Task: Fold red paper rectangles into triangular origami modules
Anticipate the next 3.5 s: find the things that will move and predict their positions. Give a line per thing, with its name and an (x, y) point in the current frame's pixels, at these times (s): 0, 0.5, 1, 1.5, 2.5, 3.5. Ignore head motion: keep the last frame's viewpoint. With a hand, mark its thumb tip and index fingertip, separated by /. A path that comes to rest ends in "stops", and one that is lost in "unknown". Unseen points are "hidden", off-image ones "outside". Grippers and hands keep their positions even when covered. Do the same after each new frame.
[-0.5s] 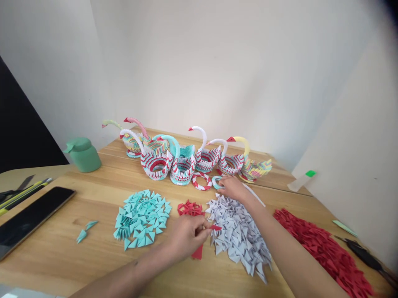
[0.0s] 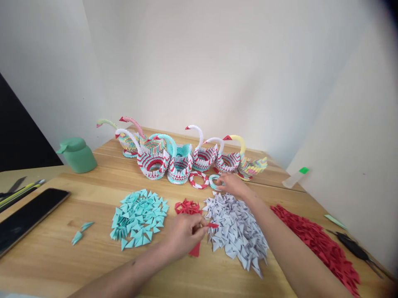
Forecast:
right hand: (218, 188)/(219, 187) (217, 188)/(219, 189) (218, 188)/(220, 190) (219, 188)/(220, 190) (199, 189)/(200, 185) (199, 191)/(201, 188)

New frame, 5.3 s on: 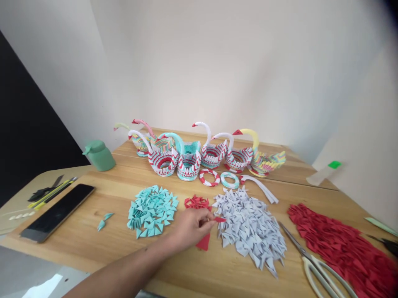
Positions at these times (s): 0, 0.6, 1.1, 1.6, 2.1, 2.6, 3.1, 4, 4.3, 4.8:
small folded red paper piece: (219, 219) (220, 218) (221, 219) (220, 219) (220, 219) (220, 219) (216, 210) (213, 209) (214, 212) (214, 214)
left hand: (214, 223)/(214, 228) (213, 221)/(211, 228) (213, 220)/(211, 227) (213, 221)/(210, 228) (213, 222)/(211, 228) (213, 221)/(211, 228) (215, 214)/(209, 220) (212, 208)/(208, 215) (214, 215)/(211, 220) (214, 211)/(212, 219)

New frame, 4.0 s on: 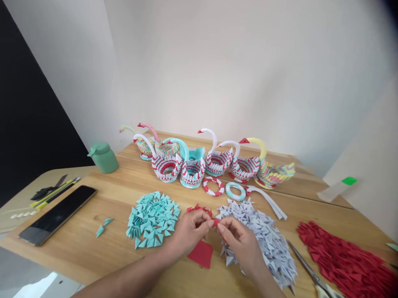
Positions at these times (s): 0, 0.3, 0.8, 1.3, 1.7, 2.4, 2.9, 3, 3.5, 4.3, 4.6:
left hand: (214, 221)/(209, 228) (215, 229)/(212, 234) (216, 225)/(214, 233) (216, 227)/(212, 227) (212, 219)/(209, 215) (212, 224)/(215, 228) (212, 226)/(217, 230) (211, 225)/(217, 229) (211, 226)/(216, 230) (209, 231)/(223, 221) (209, 223)/(212, 213)
right hand: (218, 223)/(219, 232) (220, 223)/(222, 232) (218, 224)/(219, 235) (219, 222)/(217, 224) (219, 223)/(216, 221) (221, 223)/(216, 222) (217, 227)/(213, 222) (217, 227)/(213, 222) (218, 226)/(213, 223) (219, 228)/(216, 225) (222, 220)/(217, 216)

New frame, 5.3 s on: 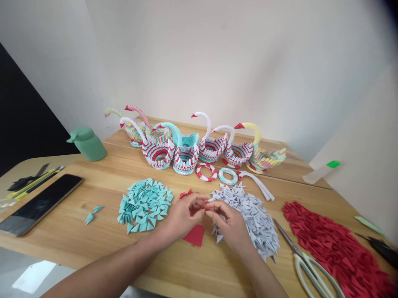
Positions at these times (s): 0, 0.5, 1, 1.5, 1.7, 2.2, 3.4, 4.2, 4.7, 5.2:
small folded red paper piece: (205, 210) (205, 205) (209, 207) (209, 205) (208, 205) (206, 209) (206, 209) (205, 207) (207, 204) (214, 203)
left hand: (204, 211)/(209, 200) (203, 208)/(207, 197) (206, 212)/(213, 201) (208, 209)/(214, 205) (207, 208)/(212, 209) (206, 208)/(203, 215) (208, 203)/(205, 210) (200, 208)/(201, 214) (203, 199)/(205, 201) outside
right hand: (208, 211)/(205, 208) (210, 207)/(206, 207) (212, 204)/(212, 205) (213, 205)/(212, 201) (209, 209)/(206, 197) (209, 206)/(206, 208) (209, 206)/(207, 204) (209, 207)/(205, 208) (212, 204)/(209, 202) (216, 202)/(214, 201)

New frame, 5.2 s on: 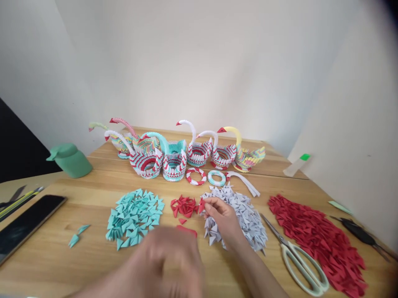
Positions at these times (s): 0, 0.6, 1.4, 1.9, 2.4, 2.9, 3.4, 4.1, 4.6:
small folded red paper piece: (202, 205) (197, 211) stops
left hand: (208, 296)/outside (198, 208)/(197, 216) (198, 209)/(196, 216) (196, 211)/(199, 217) (198, 212)/(200, 216) (201, 217)/(196, 219) (202, 215)/(198, 217) (197, 209)/(198, 210) (199, 214)/(201, 209)
right hand: (204, 204)/(202, 204) (200, 208)/(198, 207) (198, 210)/(196, 208) (199, 209)/(201, 216) (201, 209)/(201, 215) (201, 210)/(200, 217) (202, 209)/(200, 213) (203, 210)/(196, 211) (202, 210)/(199, 213)

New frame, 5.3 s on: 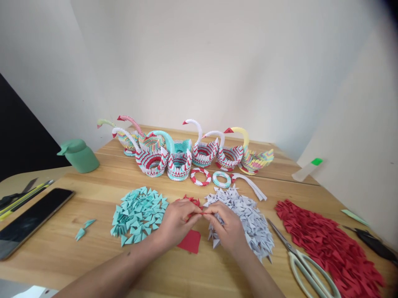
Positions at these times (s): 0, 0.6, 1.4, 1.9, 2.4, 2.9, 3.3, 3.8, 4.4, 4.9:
small folded red paper piece: (203, 213) (202, 213) (203, 209) (200, 211) (200, 212) (201, 213) (203, 214) (200, 211) stops
white-handled scissors: (292, 250) (292, 250) hidden hidden (226, 254) (226, 252) (223, 247) (226, 251) (221, 246) (224, 247)
left hand: (203, 214)/(203, 218) (203, 212)/(207, 212) (199, 206)/(202, 208) (199, 208)/(203, 211) (199, 207)/(202, 211) (202, 210)/(204, 213) (203, 211)/(205, 214) (200, 207)/(203, 211) (197, 201)/(200, 205) (198, 204)/(202, 207)

